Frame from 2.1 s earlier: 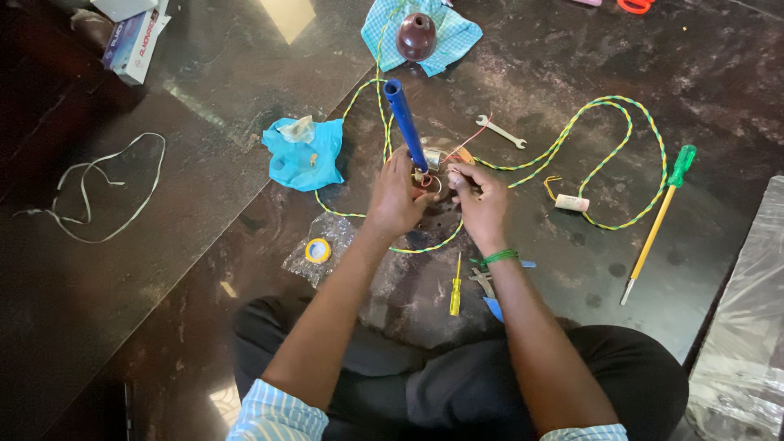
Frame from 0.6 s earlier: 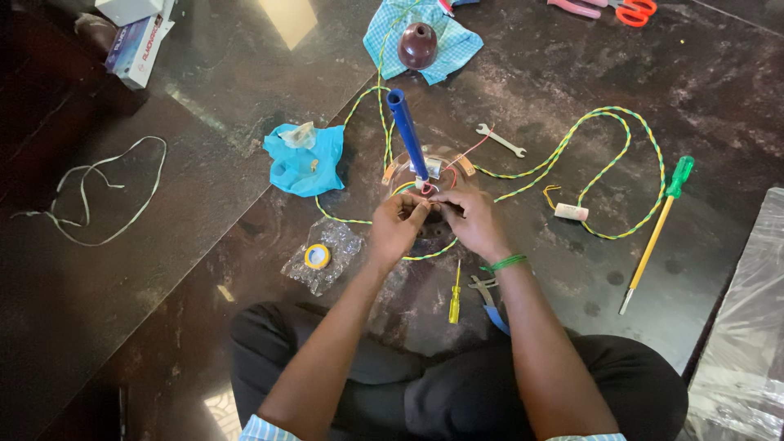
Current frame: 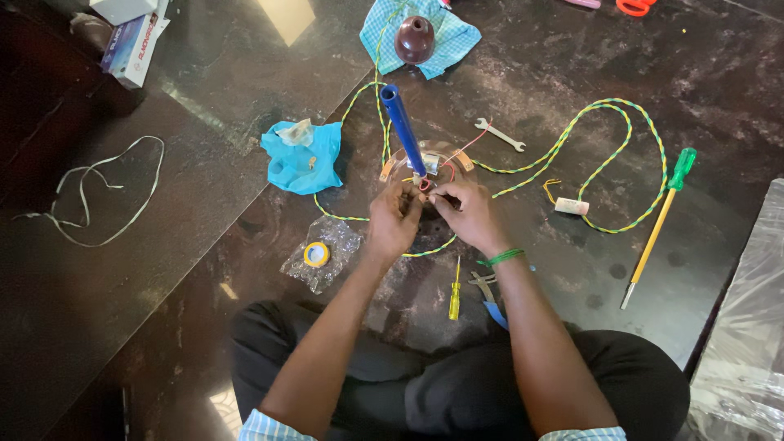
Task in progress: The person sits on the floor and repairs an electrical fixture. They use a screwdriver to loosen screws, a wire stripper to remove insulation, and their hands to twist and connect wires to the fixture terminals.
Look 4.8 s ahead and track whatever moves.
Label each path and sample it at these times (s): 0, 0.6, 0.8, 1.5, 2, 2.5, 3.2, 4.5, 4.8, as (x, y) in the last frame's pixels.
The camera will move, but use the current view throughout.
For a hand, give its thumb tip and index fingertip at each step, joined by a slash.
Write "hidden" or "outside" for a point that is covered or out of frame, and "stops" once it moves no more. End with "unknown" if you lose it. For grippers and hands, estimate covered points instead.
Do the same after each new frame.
left hand: (422, 197)/(416, 197) (421, 186)/(405, 162) (422, 179)/(420, 158) (423, 179)/(426, 169) (427, 179)/(427, 174) (426, 178)/(423, 169) (429, 179)/(423, 173) (416, 185)/(422, 169) (418, 184)/(423, 165)

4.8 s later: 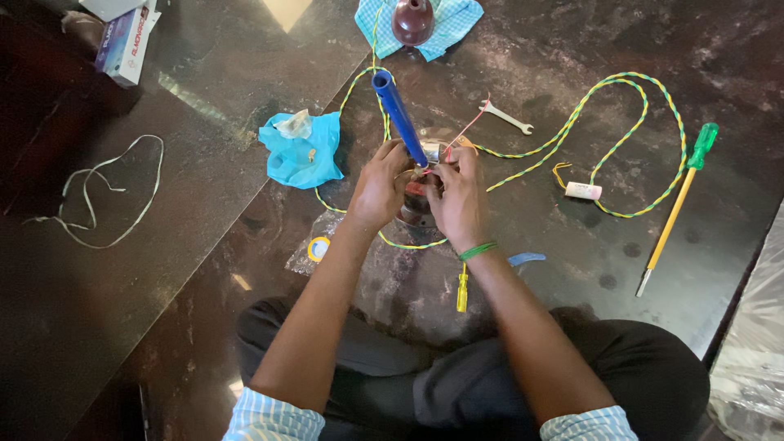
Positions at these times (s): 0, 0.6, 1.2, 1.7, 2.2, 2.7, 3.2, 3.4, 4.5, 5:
left hand: (411, 172)/(416, 151) (414, 172)/(415, 153) (421, 189)/(415, 178) (416, 192)/(421, 183) (420, 180)/(425, 196) (410, 177)/(416, 196) (413, 152)/(412, 133) (417, 148)/(419, 145) (420, 193)/(421, 179) (414, 194)/(410, 177)
right hand: (429, 183)/(433, 171) (429, 183)/(434, 174) (443, 180)/(437, 174) stops

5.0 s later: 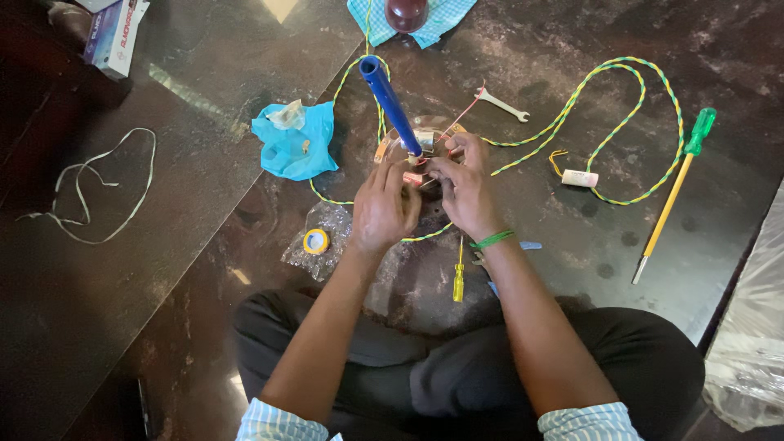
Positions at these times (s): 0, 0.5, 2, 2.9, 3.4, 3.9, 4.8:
left hand: (412, 187)/(407, 168) (415, 183)/(410, 176) (417, 141)/(413, 141) (418, 141)/(414, 140) (418, 141)/(413, 144) (419, 142)/(412, 140) (417, 151)/(411, 137)

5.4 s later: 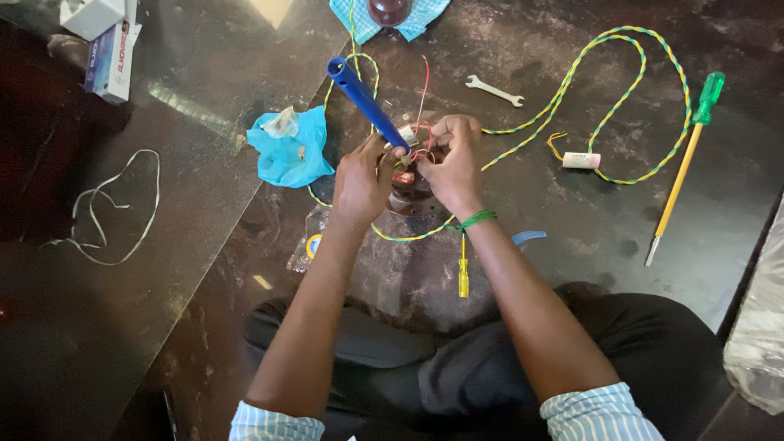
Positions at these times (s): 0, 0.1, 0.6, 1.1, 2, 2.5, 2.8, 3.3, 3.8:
left hand: (398, 148)/(392, 141) (399, 149)/(392, 142) (396, 151)/(393, 142) (395, 166)/(394, 133) (410, 162)/(384, 129) (411, 164)/(376, 130) (407, 162)/(377, 129) (407, 163)/(379, 130) (395, 167)/(388, 135)
right hand: (417, 154)/(439, 123) (416, 155)/(440, 122) (416, 157)/(443, 123) (416, 159)/(432, 142) (425, 146)/(429, 139) (419, 151)/(436, 133) (420, 164)/(417, 146) stops

